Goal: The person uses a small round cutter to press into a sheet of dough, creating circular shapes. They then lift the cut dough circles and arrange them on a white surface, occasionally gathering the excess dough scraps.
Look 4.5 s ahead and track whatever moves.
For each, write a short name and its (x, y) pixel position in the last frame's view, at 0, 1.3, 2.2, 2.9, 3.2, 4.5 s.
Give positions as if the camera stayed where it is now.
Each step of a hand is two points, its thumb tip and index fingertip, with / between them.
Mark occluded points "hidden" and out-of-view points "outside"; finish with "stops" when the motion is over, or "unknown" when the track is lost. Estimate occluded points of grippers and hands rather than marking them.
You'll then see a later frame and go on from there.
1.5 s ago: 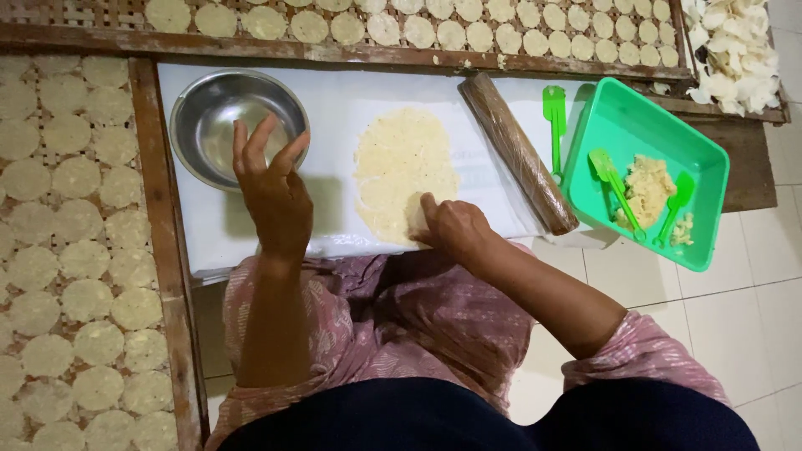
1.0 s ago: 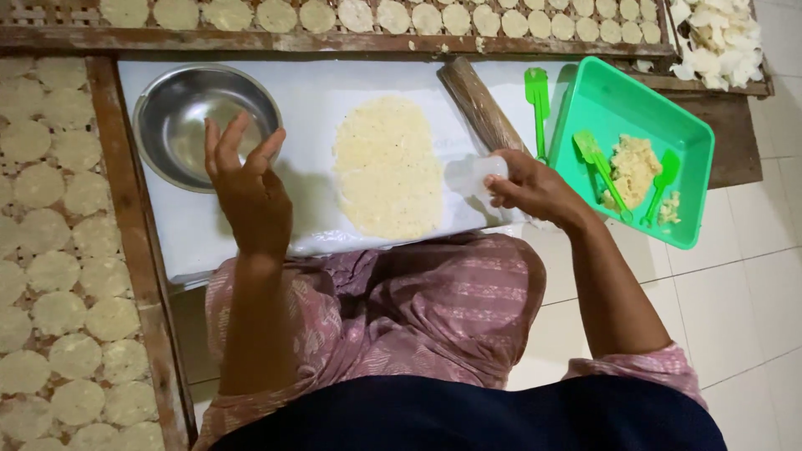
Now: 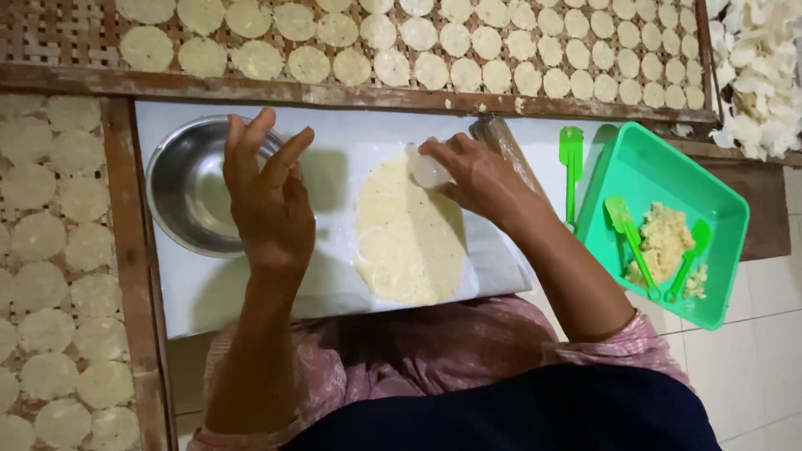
small translucent plastic cup cutter: (429, 167) (423, 169) (489, 219) hidden hidden hidden
left hand: (287, 165)/(314, 134) (304, 165)/(332, 131) (309, 171)/(341, 138) (302, 173)/(337, 137) (342, 191)/(374, 158) (317, 185)/(269, 153)
right hand: (442, 187)/(424, 148) (431, 193)/(432, 153) (520, 236)/(487, 190) (428, 165)/(402, 147) (468, 196)/(449, 170) (482, 214)/(478, 182)

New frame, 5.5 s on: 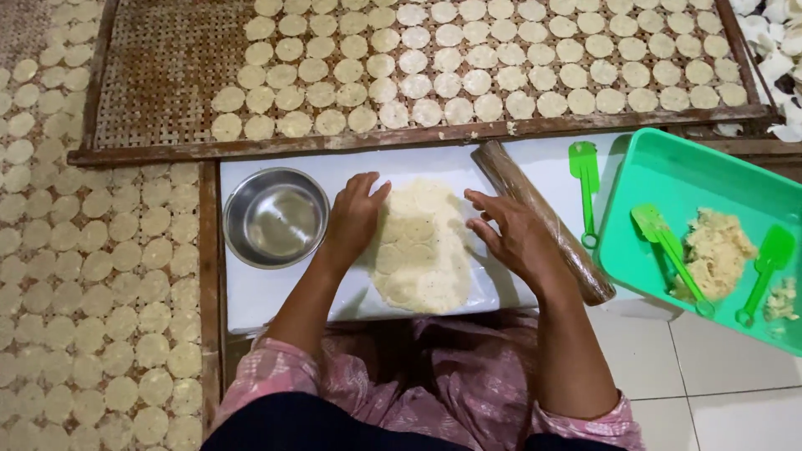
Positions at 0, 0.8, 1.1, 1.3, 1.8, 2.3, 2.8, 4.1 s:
left hand: (376, 202)/(388, 185) (375, 204)/(378, 201) (377, 208)/(374, 207) (388, 215)/(381, 215) (379, 213)/(380, 207) (386, 214)/(386, 200) (365, 226)/(373, 220) (370, 251)/(368, 248)

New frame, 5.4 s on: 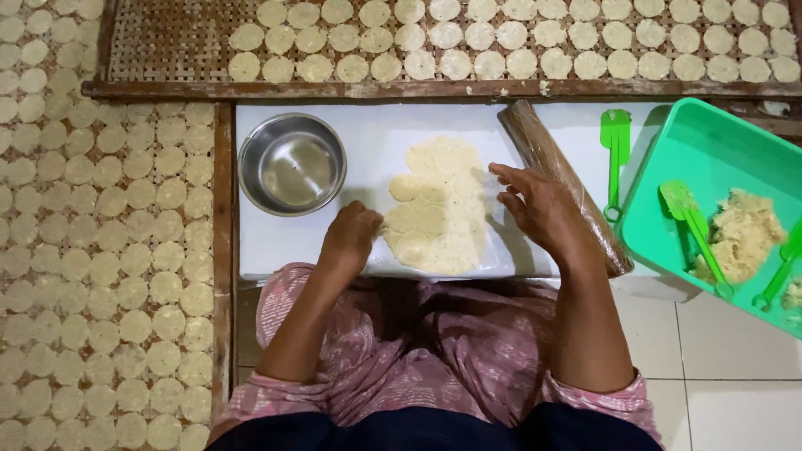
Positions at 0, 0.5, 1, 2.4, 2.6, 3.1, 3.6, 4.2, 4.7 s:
small lump of dough scraps: hidden hidden hidden (528, 191) (531, 207) (459, 241) (462, 249) (491, 256) (488, 254)
left hand: (377, 227)/(380, 228) (390, 248)/(382, 228) (396, 258)/(395, 247) (400, 213)/(398, 191) (416, 182)/(413, 161) (436, 170)/(435, 150) stops
right hand: (507, 202)/(495, 171) (509, 202)/(496, 171) (510, 201)/(498, 169) (529, 187)/(518, 177) (533, 217)/(523, 189) (469, 256)/(459, 254) (453, 266)/(450, 265) (487, 274)/(491, 260) (488, 261)/(490, 253)

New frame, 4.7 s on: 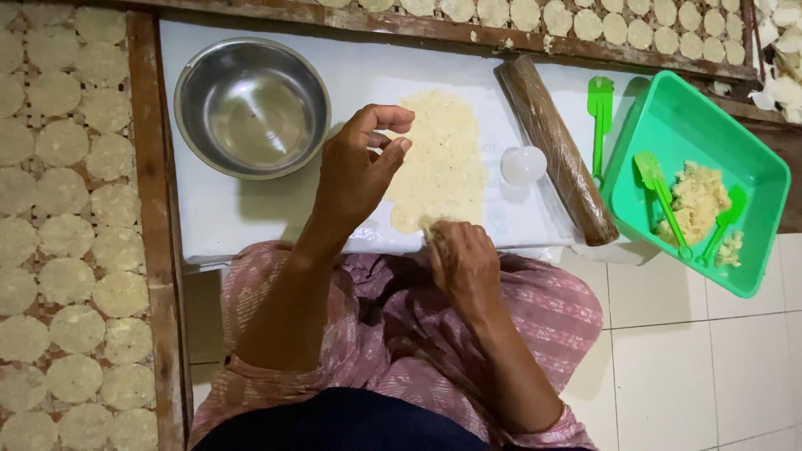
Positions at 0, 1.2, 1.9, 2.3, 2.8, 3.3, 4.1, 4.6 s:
small lump of dough scraps: (434, 233) (475, 230) (484, 203) (476, 205) (494, 202) (514, 197) (499, 200) (486, 197)
left hand: (404, 141)/(408, 118) (410, 141)/(414, 119) (410, 141)/(413, 119) (411, 141)/(414, 118) (409, 140)/(412, 119) (410, 143)/(415, 120) (406, 133)/(414, 110) (371, 58)/(392, 31)
right hand: (432, 241)/(437, 232) (477, 241)/(496, 220) (496, 203)/(498, 194) (472, 216)/(480, 196) (503, 202)/(507, 191) (534, 197)/(524, 181) (528, 204)/(525, 195) (525, 110)/(507, 89)

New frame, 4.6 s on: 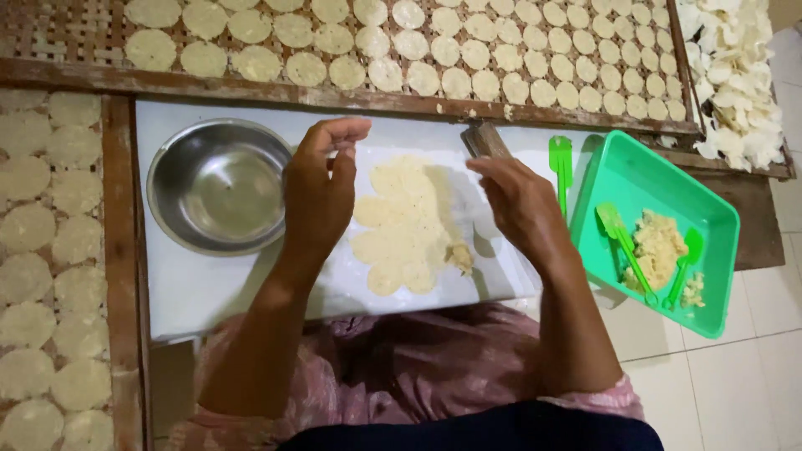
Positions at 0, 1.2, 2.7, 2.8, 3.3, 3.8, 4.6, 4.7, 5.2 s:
left hand: (347, 151)/(364, 127) (330, 151)/(346, 128) (343, 157)/(355, 135) (343, 157)/(357, 135) (348, 159)/(360, 139) (350, 159)/(362, 140) (350, 162)/(362, 144) (349, 164)/(361, 145) (355, 168)/(367, 148)
right hand: (486, 182)/(469, 166) (430, 154)/(410, 160) (421, 156)/(417, 152) (429, 158)/(425, 153) (411, 167)/(412, 162) (429, 156)/(418, 151) (430, 158)/(418, 158) (436, 156)/(432, 159) (443, 163)/(442, 160)

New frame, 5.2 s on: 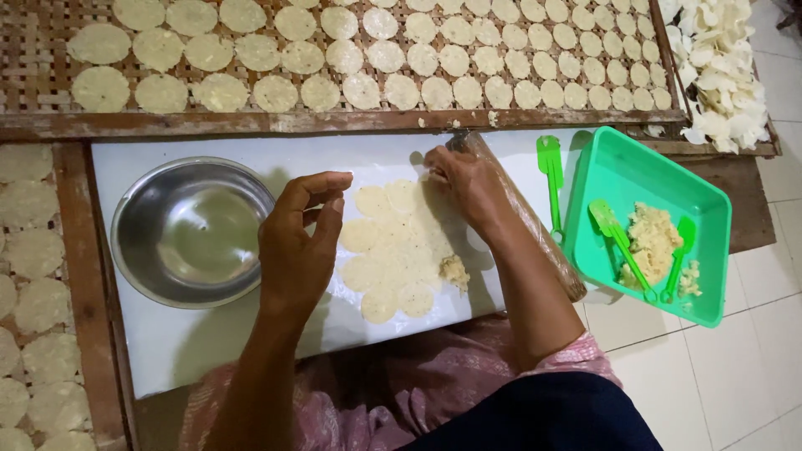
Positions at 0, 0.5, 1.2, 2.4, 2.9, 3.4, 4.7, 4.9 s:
left hand: (334, 200)/(346, 177) (337, 198)/(345, 175) (342, 200)/(348, 177) (350, 205)/(348, 180) (366, 213)/(366, 187) (359, 211)/(361, 183) (336, 208)/(336, 183) (337, 208)/(339, 185)
right hand: (430, 174)/(428, 171) (446, 203)/(443, 197) (437, 200)/(425, 190) (475, 209)/(465, 203) (468, 268)/(469, 263) (472, 260)/(482, 262) (387, 253)/(367, 258) (387, 248)/(368, 256)

